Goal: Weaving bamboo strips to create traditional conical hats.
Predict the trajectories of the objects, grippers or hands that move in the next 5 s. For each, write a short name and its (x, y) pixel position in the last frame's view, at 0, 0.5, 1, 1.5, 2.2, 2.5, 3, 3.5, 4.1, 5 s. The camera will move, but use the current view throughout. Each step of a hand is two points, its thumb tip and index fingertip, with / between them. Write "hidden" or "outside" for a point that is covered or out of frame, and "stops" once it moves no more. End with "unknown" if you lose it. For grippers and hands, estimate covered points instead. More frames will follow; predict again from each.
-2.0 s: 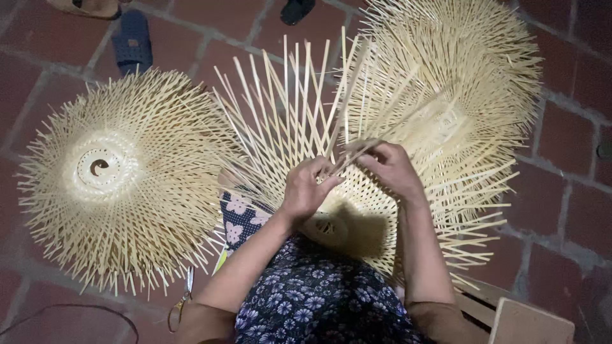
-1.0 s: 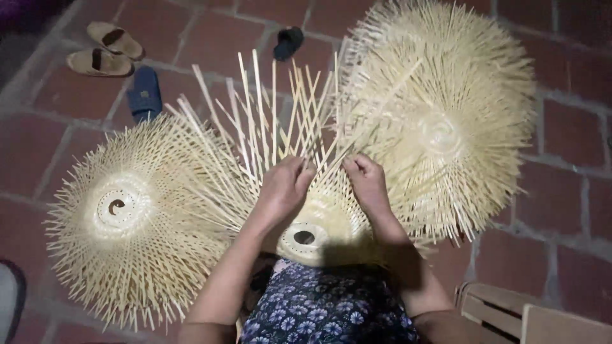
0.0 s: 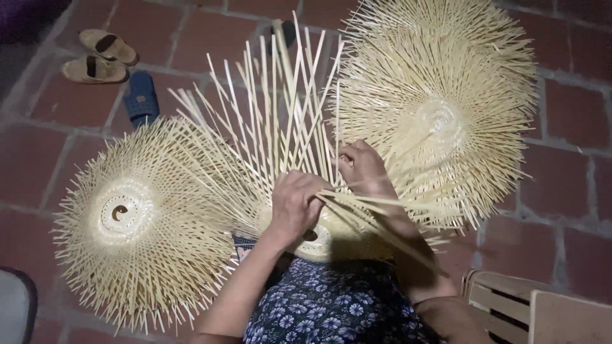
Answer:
left hand: (325, 186)/(329, 187) (324, 181)/(325, 186) (323, 191)/(331, 188) (331, 186)/(323, 187) (330, 182)/(338, 186) (329, 182)/(318, 177) (326, 185)/(321, 185) (330, 188)/(330, 189) (323, 180)/(315, 179) (325, 183)/(326, 183)
right hand: (334, 163)/(337, 155) (350, 177)/(349, 182) (333, 167)/(335, 159) (345, 157)/(349, 132) (332, 167)/(335, 158) (341, 183)/(338, 176) (339, 159)/(340, 156) (323, 169)/(327, 152) (342, 182)/(341, 175) (325, 166)/(326, 163)

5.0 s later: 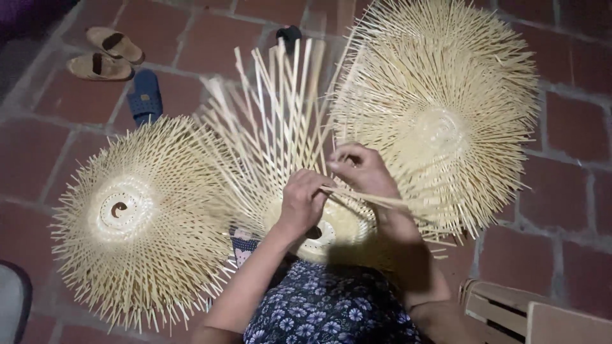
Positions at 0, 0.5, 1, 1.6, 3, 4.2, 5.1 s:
left hand: (329, 183)/(331, 184) (331, 182)/(324, 172) (341, 197)/(323, 167) (342, 198)/(334, 182) (334, 188)/(333, 185) (332, 186)/(322, 185) (328, 192)/(317, 183)
right hand: (329, 167)/(331, 165) (343, 160)/(346, 145) (355, 172)/(350, 171) (347, 162)/(349, 167) (332, 172)/(334, 165) (350, 183)/(344, 176) (341, 168)/(340, 163)

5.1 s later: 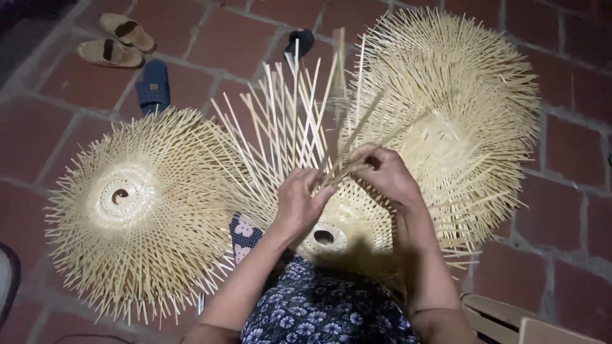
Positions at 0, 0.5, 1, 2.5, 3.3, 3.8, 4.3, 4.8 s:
left hand: (334, 193)/(324, 183) (340, 190)/(332, 172) (341, 192)/(334, 181) (349, 191)/(345, 192) (346, 185)/(344, 188) (341, 187)/(334, 172) (346, 192)/(339, 174) (336, 191)/(348, 194)
right hand: (351, 170)/(350, 164) (356, 170)/(357, 163) (363, 161)/(366, 139) (363, 170)/(356, 162) (342, 167)/(348, 150) (360, 186)/(363, 179) (365, 178)/(365, 172) (342, 177)/(354, 165)

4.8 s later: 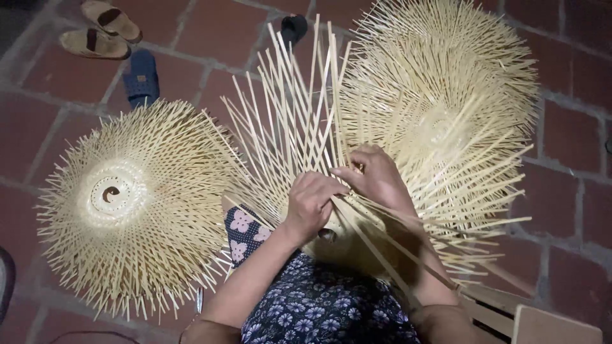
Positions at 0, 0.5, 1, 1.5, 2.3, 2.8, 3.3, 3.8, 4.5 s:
partly woven bamboo hat with long loose strips: (344, 205) (344, 205) (344, 203) (345, 203) (341, 195) (337, 181) (329, 203) (333, 205) (336, 205)
left hand: (331, 186)/(344, 189) (335, 184)/(347, 188) (340, 187)/(331, 181) (341, 183)/(338, 185) (319, 162)/(304, 138) (320, 145)/(315, 141) (329, 180)/(318, 164) (344, 181)/(334, 177) (345, 181)/(343, 180)
right hand: (338, 172)/(349, 159) (340, 171)/(345, 161) (352, 157)/(361, 135) (345, 168)/(343, 154) (353, 154)/(354, 160) (368, 130)/(363, 132) (353, 154)/(348, 155) (355, 156)/(354, 163) (352, 156)/(346, 148)

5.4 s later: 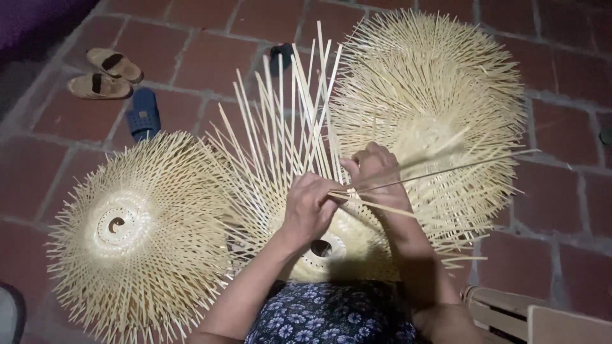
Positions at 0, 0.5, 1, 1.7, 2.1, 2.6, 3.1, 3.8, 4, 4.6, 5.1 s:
partly woven bamboo hat with long loose strips: (336, 217) (333, 215) (336, 217) (336, 216) (337, 213) (340, 216) (337, 213) (342, 193) (341, 161) (334, 212) (344, 212)
left hand: (344, 192)/(342, 193) (338, 188)/(334, 191) (340, 192)/(337, 193) (333, 188)/(340, 189) (336, 187)/(333, 187) (333, 194)/(346, 191) (335, 183)/(331, 184) (308, 154)/(304, 146) (290, 135)/(278, 135) (304, 188)/(296, 174) (337, 198)/(335, 181)
right hand: (343, 166)/(351, 165) (338, 172)/(340, 168) (343, 158)/(345, 149) (335, 169)/(342, 158) (350, 158)/(355, 134) (348, 160)/(357, 166) (347, 169)/(349, 162) (356, 144)/(361, 138) (374, 125)/(373, 118) (340, 170)/(338, 164) (339, 165)/(344, 166)

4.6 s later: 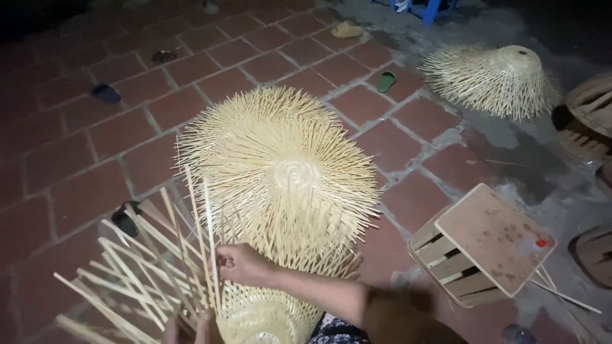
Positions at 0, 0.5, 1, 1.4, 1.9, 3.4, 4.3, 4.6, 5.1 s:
partly woven bamboo hat with long loose strips: (247, 306) (257, 296) (254, 305) (242, 318) (248, 315) (243, 317) (245, 317) (243, 315) (237, 318)
left hand: (206, 311)/(190, 305) (243, 290)/(232, 276) (231, 297)/(217, 297) (231, 300)/(229, 293) (232, 295)/(232, 294) (233, 295)/(232, 295) (232, 295)/(230, 296) (226, 295)/(224, 295) (208, 300)/(165, 295)
right hand: (217, 272)/(213, 268) (215, 267)/(224, 260) (232, 267)/(230, 264) (227, 266)/(216, 242) (228, 278)/(224, 271) (231, 274)/(232, 270) (216, 287)/(213, 278) (234, 279)/(230, 273) (223, 266)/(219, 241)

